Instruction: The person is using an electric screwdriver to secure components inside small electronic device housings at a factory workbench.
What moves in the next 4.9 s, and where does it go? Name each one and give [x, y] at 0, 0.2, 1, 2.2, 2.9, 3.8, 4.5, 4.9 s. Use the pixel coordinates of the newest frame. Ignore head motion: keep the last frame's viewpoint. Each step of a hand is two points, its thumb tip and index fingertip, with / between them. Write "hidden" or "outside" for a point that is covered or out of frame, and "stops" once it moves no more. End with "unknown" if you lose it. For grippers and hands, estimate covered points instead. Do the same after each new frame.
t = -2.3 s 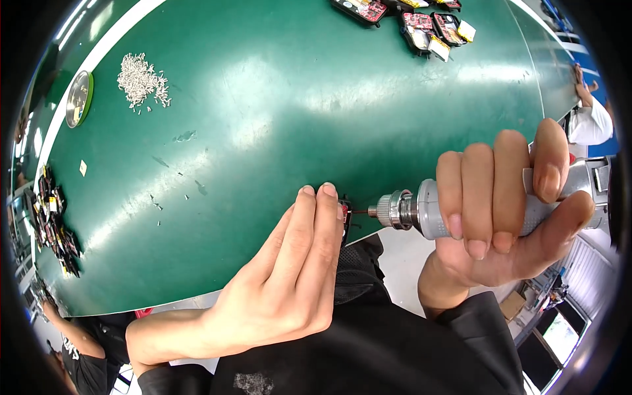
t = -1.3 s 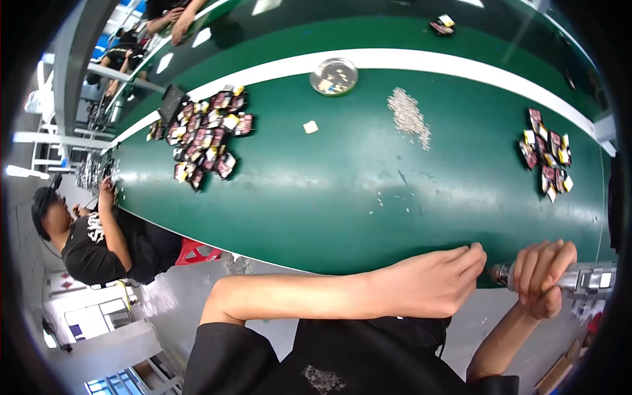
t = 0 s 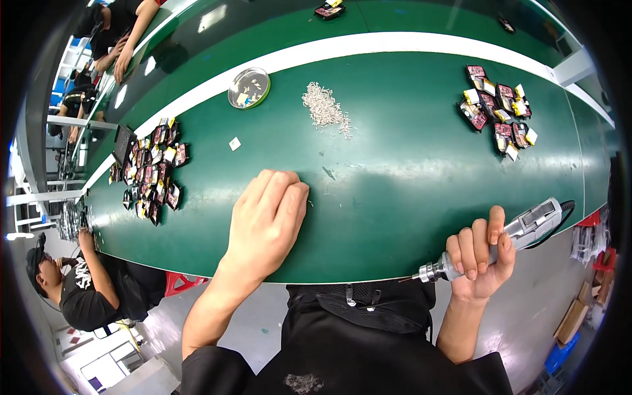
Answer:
gray electric screwdriver: [491, 247] [491, 246] [497, 257] [475, 237] [484, 238] [465, 281] [493, 277] [517, 254]
black housing with red circuit board: [330, 11] [330, 11] [330, 11] [330, 11] [323, 12] [446, 224] [433, 247] [430, 248]
tiny silver screw: hidden hidden [385, 267] [376, 261] [392, 265] [385, 316] [423, 272] [442, 245]
left hand: [297, 195]/[300, 187] [315, 217]/[312, 220] [376, 261]/[380, 266] [267, 46]/[254, 33] [303, 49]/[311, 25] [401, 232]/[426, 217] [393, 259]/[412, 238] [392, 259]/[414, 240]
right hand: [510, 233]/[495, 238] [515, 228]/[499, 234] [559, 239]/[542, 242] [498, 215]/[485, 222] [482, 228]/[475, 232] [445, 286]/[440, 291] [502, 281]/[481, 283] [574, 249]/[544, 245]

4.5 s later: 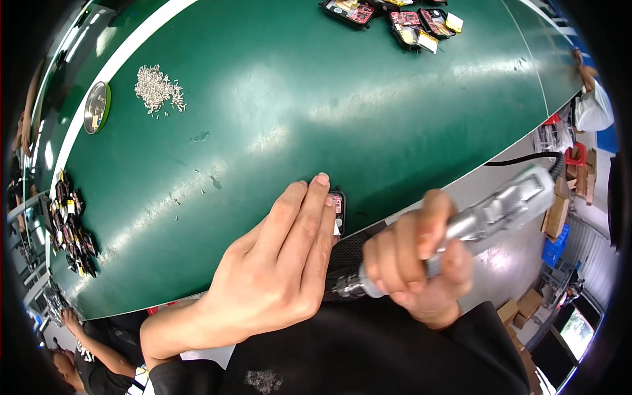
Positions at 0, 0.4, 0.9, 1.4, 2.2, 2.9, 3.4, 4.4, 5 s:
gray electric screwdriver: [444, 237] [479, 195] [464, 195] [472, 218] [426, 179] [430, 181] [459, 214] [448, 205] [435, 155]
tiny silver screw: [328, 254] [344, 208] hidden hidden hidden hidden hidden hidden hidden
tiny silver screw: hidden hidden hidden hidden hidden hidden [254, 256] [297, 235] [295, 226]
left hand: [300, 233]/[310, 201] [299, 233]/[317, 202] [307, 228]/[324, 202] [305, 243]/[320, 204] [110, 224]/[97, 208] [156, 218]/[150, 219] [252, 252]/[246, 247] [283, 234]/[282, 237] [137, 67]/[140, 50]
right hand: [460, 243]/[427, 248] [580, 178]/[527, 177] [583, 187]/[507, 185] [447, 304]/[447, 218] [462, 169]/[430, 179] [473, 166]/[442, 184] [563, 170]/[531, 192] [558, 165]/[518, 189] [467, 122]/[445, 135]

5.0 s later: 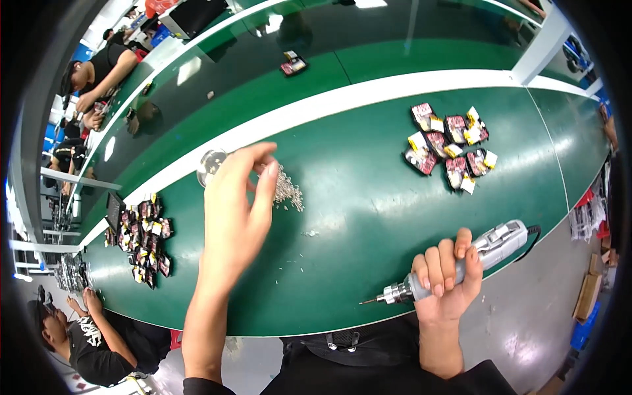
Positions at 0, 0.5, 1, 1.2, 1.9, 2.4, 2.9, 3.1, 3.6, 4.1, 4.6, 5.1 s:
gray electric screwdriver: [456, 267] [454, 262] [459, 278] [462, 295] [426, 319] [486, 304] [470, 281] [467, 287] [468, 306] [470, 286] [439, 291] [447, 282]
black housing with red circuit board: [293, 66] [282, 60] [361, 164] [392, 271] [398, 292] [394, 298] [395, 297] [399, 298] [394, 306] hidden hidden hidden
tiny silver screw: [361, 302] [359, 301] [373, 319] [363, 342] hidden hidden [395, 292] hidden hidden hidden hidden hidden
left hand: [269, 164]/[269, 147] [287, 72]/[272, 57] [342, 185]/[357, 147] [357, 284]/[389, 255] [373, 308]/[382, 285] [367, 310]/[384, 290] [368, 309]/[384, 292] [372, 310]/[387, 292] [368, 321]/[379, 295] [136, 253]/[123, 240] [271, 275]/[272, 264] [267, 272]/[267, 267]
right hand: [480, 244]/[465, 254] [462, 251]/[451, 258] [466, 269]/[456, 277] [466, 292]/[458, 297] [409, 317]/[405, 321] [536, 300]/[503, 300] [530, 264]/[492, 275] [510, 288]/[482, 287] [472, 343]/[475, 316] [482, 282]/[473, 279] [460, 277]/[448, 284] [454, 277]/[442, 287]

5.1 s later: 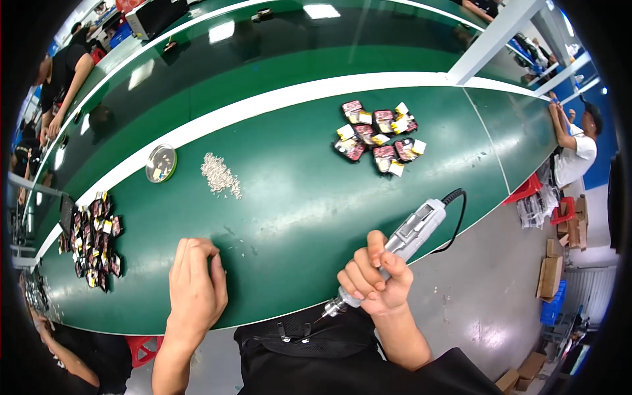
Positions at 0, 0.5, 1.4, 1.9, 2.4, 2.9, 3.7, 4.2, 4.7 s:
gray electric screwdriver: [385, 259] [399, 263] [407, 273] [419, 279] [438, 259] [456, 263] [402, 275] [382, 290] [382, 289]
black housing with red circuit board: [365, 133] [365, 133] [365, 133] [365, 133] [365, 133] [367, 134] [334, 239] [349, 260] [347, 263]
tiny silver screw: hidden hidden [310, 303] [323, 298] [346, 286] [365, 290] hidden hidden hidden
left hand: [215, 261]/[214, 255] [238, 253]/[239, 246] [301, 299]/[308, 303] [318, 296]/[316, 297] [326, 250]/[333, 231] [336, 147]/[341, 142] [313, 249]/[329, 230] [333, 268]/[331, 255] [326, 275]/[333, 257]
right hand: [391, 253]/[381, 264] [415, 246]/[403, 256] [467, 242]/[448, 243] [475, 260]/[452, 267] [481, 233]/[465, 245] [478, 246]/[466, 255] [405, 264]/[398, 272] [359, 293]/[356, 286] [360, 291]/[356, 285]

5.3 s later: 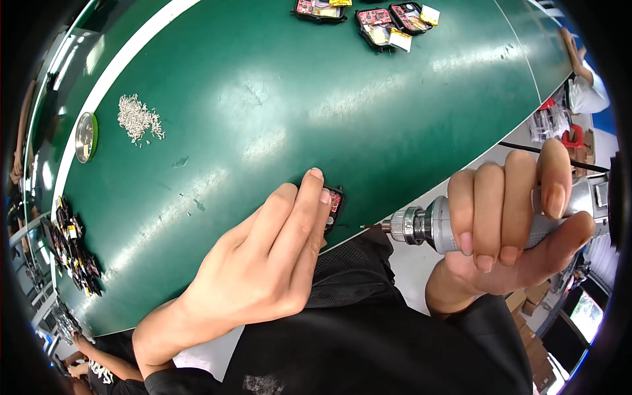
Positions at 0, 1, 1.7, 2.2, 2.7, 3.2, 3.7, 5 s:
gray electric screwdriver: [504, 217] [443, 174] [484, 174] [416, 169] [423, 176] [431, 175] [451, 237] [480, 178]
black housing with red circuit board: [332, 207] [335, 209] [129, 223] hidden hidden hidden hidden hidden
tiny silver screw: hidden hidden hidden hidden hidden hidden [253, 278] [323, 234]
left hand: [300, 230]/[318, 193] [306, 231]/[307, 201] [149, 237]/[117, 213] [111, 251]/[99, 237] [190, 222]/[187, 210] [159, 219]/[156, 223] [239, 270]/[247, 273] [267, 202]/[271, 176]
right hand: [590, 220]/[547, 208] [560, 175]/[486, 168] [539, 172]/[516, 165] [455, 137]/[431, 152] [467, 137]/[443, 157] [460, 142]/[443, 162] [567, 180]/[531, 198] [539, 133]/[524, 148]

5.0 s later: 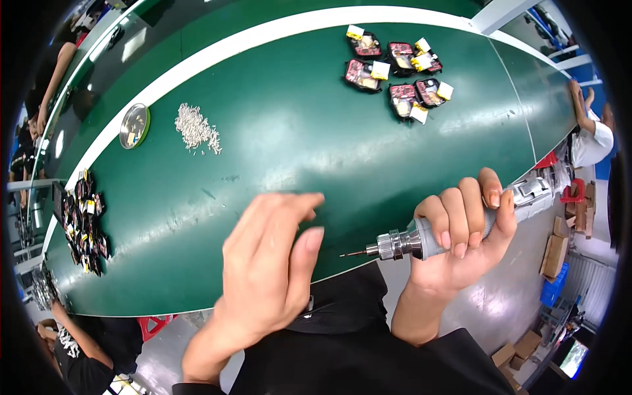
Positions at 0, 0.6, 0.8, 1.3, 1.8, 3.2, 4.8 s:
gray electric screwdriver: [464, 223] [464, 238] [433, 252] [399, 275] [399, 275] [452, 217] [445, 219]
black housing with red circuit board: [363, 76] [355, 91] [341, 149] [356, 236] [356, 238] [361, 244] [67, 245]
tiny silver screw: [343, 256] [353, 276] hidden hidden hidden hidden hidden
left hand: [308, 223]/[314, 205] [345, 82]/[339, 70] [327, 156]/[325, 139] [325, 271]/[338, 234] [333, 267]/[339, 232] [322, 266]/[339, 238] [82, 245]/[70, 233]
right hand: [514, 190]/[499, 200] [483, 214]/[469, 225] [443, 236]/[430, 248] [372, 276]/[367, 273] [372, 277]/[370, 276] [530, 201]/[486, 209] [471, 216]/[459, 211]

